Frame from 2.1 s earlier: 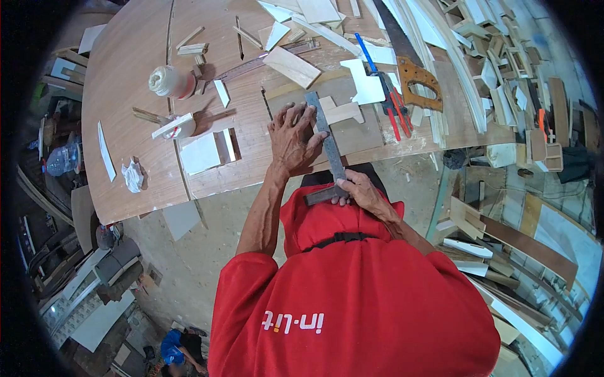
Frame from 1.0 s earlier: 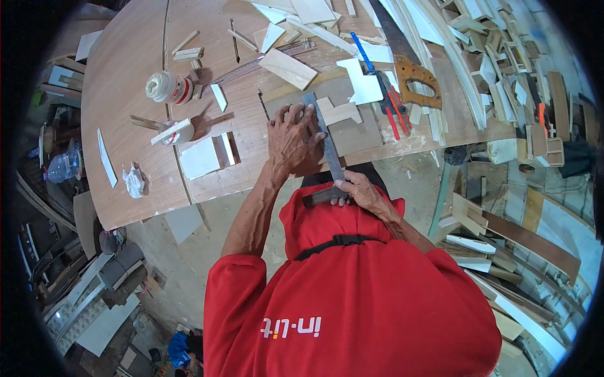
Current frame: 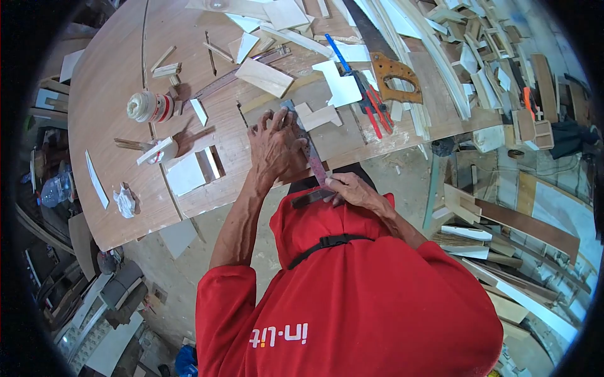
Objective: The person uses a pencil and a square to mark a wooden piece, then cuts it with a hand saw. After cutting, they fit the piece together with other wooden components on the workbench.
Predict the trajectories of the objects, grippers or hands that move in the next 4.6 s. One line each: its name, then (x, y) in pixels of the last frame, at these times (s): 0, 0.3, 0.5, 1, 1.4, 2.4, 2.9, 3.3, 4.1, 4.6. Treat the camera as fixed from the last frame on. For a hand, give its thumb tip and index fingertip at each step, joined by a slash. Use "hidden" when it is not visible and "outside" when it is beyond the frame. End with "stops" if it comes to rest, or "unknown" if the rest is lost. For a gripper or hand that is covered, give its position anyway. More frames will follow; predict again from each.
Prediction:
metal try square: (311, 155) (310, 152) (310, 151) (310, 150) (310, 149) (309, 148) (308, 173) (309, 149) stops
dark pencil: (243, 116) (243, 116) (243, 116) (243, 116) (243, 116) (243, 116) (251, 76) (262, 40) (370, 106) (339, 121)
white notched board: (340, 85) (340, 85) (336, 82) (329, 81) (320, 77) (342, 73) stops
right hand: (329, 180)/(329, 190) (360, 116)/(359, 110) (357, 101)/(342, 91) (351, 95)/(335, 91) (328, 95)/(328, 75) (299, 80)/(299, 79) (225, 115)/(232, 113) (255, 48)/(255, 44) (356, 111)/(345, 98) (321, 114)/(318, 115)

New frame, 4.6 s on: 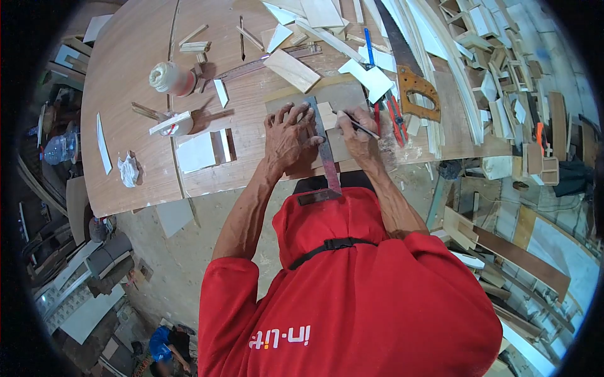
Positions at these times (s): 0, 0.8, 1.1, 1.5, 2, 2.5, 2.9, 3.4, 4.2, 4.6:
metal try square: (325, 149) (325, 149) (325, 149) (325, 148) (325, 149) (325, 149) (324, 149) (324, 148) (407, 130) (367, 103)
dark pencil: (359, 125) (343, 119) (344, 125) (348, 129) (342, 120) (352, 135) (362, 196) (352, 199) (418, 185) (395, 154)
notched plywood piece: (328, 118) (326, 116) (326, 114) (326, 116) (325, 115) (327, 116) (332, 119) (333, 119) (329, 122) (296, 119)
left hand: (322, 144)/(311, 112) (322, 142)/(310, 112) (322, 142)/(311, 112) (322, 142)/(310, 111) (321, 142)/(311, 112) (323, 142)/(311, 112) (322, 143)/(310, 111) (322, 143)/(309, 108) (317, 130)/(299, 87) (271, 121)/(272, 111)
right hand: (343, 115)/(339, 116) (333, 113)/(329, 112) (334, 120)/(333, 121) (336, 123)/(334, 121) (330, 117)/(327, 116) (339, 125)/(336, 125) (351, 188)/(352, 185) (336, 187)/(332, 187) (409, 168)/(404, 170) (385, 138)/(381, 135)

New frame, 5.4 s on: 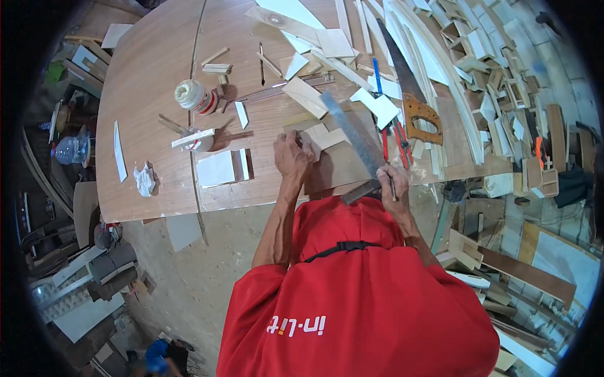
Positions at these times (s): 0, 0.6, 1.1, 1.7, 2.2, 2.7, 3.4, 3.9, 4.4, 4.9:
metal try square: (360, 146) (347, 163) (344, 176) (336, 177) stops
dark pencil: (393, 187) (384, 213) (381, 225) (368, 222) (367, 220) (366, 220) (369, 163) (348, 150) (347, 151) (350, 156)
notched plywood piece: (322, 139) (323, 140) (340, 147) (340, 147) (340, 147) (339, 147) (337, 146) stops
left hand: (307, 146)/(298, 135) (311, 152)/(303, 136) (319, 157)/(315, 144) unknown
right hand: (382, 171)/(378, 175) (373, 196)/(370, 200) (369, 210)/(365, 214) (358, 210)/(355, 214) (357, 209)/(354, 213) (355, 212)/(352, 216) (357, 150)/(354, 152) (338, 142)/(334, 143) (338, 142)/(334, 142) (341, 149)/(339, 149)

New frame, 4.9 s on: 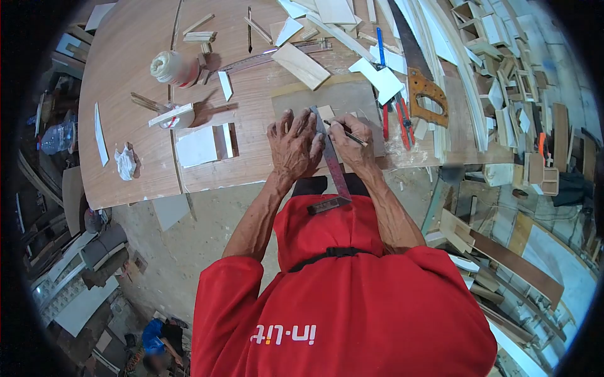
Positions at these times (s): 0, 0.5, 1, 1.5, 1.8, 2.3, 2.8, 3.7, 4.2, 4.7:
metal try square: (330, 155) (330, 154) (330, 155) (330, 154) (330, 155) (350, 154) (329, 158) stops
dark pencil: (346, 133) (363, 179) (365, 204) (365, 204) (366, 203) (379, 208) (366, 207) (363, 205) (363, 204) (348, 137)
right hand: (337, 125)/(334, 124) (355, 163)/(355, 163) (350, 198)/(354, 196) (353, 198)/(352, 196) (350, 197)/(349, 196) (360, 199)/(365, 199) (348, 201)/(352, 202) (343, 201)/(347, 202) (349, 202)/(352, 202) (339, 126)/(336, 125)

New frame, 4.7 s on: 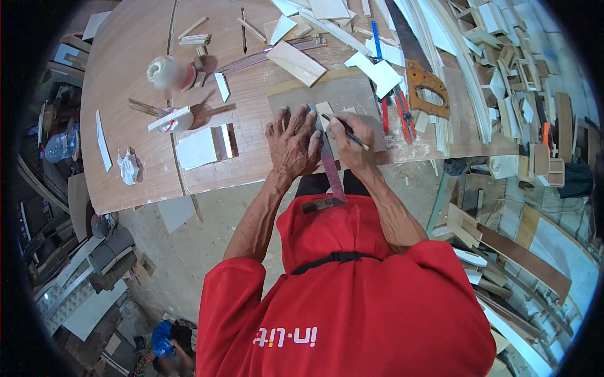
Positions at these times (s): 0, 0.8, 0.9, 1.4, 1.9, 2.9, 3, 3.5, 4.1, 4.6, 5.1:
metal try square: (327, 155) (328, 155) (328, 155) (329, 155) (327, 154) (390, 152) (398, 144) (346, 84) (280, 69) (274, 70) (273, 70)
dark pencil: (346, 132) (343, 131) (344, 131) (349, 134) (364, 196) (409, 202) (413, 196) (372, 132) (310, 78) (300, 90) (299, 80)
notched plywood piece: (327, 116) (325, 115) (325, 115) (327, 118) (333, 119) (332, 119) (332, 120) (269, 124) (260, 131) (268, 131) (311, 115)
left hand: (317, 136)/(313, 114) (317, 136)/(312, 113) (317, 137)/(312, 114) (316, 136)/(312, 114) (317, 136)/(312, 115) (320, 130)/(289, 97) (318, 132)/(289, 92) (265, 139)/(254, 120) (250, 147)/(245, 127) (261, 150)/(253, 139) (310, 133)/(300, 122)
right hand: (336, 121)/(334, 120) (332, 122)/(332, 120) (334, 123)/(333, 121) (337, 125)/(337, 123) (352, 190)/(357, 187) (403, 192)/(403, 187) (408, 185)/(409, 179) (360, 119)/(362, 114) (296, 84)/(295, 78) (314, 92)/(306, 77) (397, 78)/(396, 80)

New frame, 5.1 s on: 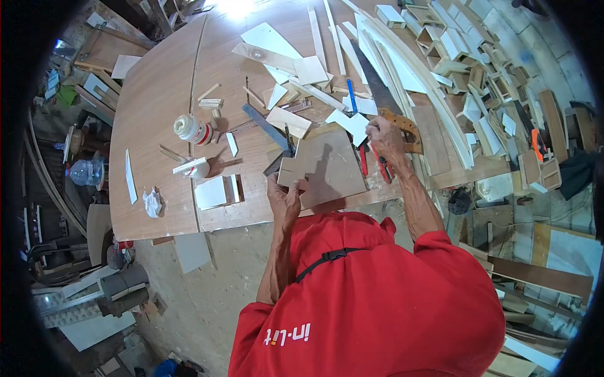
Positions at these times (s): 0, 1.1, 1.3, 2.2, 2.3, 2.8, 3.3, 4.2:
notched plywood piece: (296, 165) (283, 167) (289, 163) (314, 157) stops
rectangular wooden board: (289, 122) (316, 111) (325, 138) (345, 161) (345, 162) (345, 162) (347, 162) (350, 159)
left hand: (296, 179)/(289, 171) (283, 182)/(279, 170) (288, 176)/(287, 164) (309, 171)/(306, 154) (311, 169)/(308, 153) (311, 168)/(310, 151) (316, 165)/(315, 153) (303, 161)/(315, 158)
right hand: (367, 126)/(369, 128) (332, 113)/(331, 111) (347, 137)/(342, 129) (364, 164)/(360, 157) (365, 163)/(360, 156) (364, 163)/(359, 155) (367, 162)/(362, 155) (368, 161)/(365, 152)

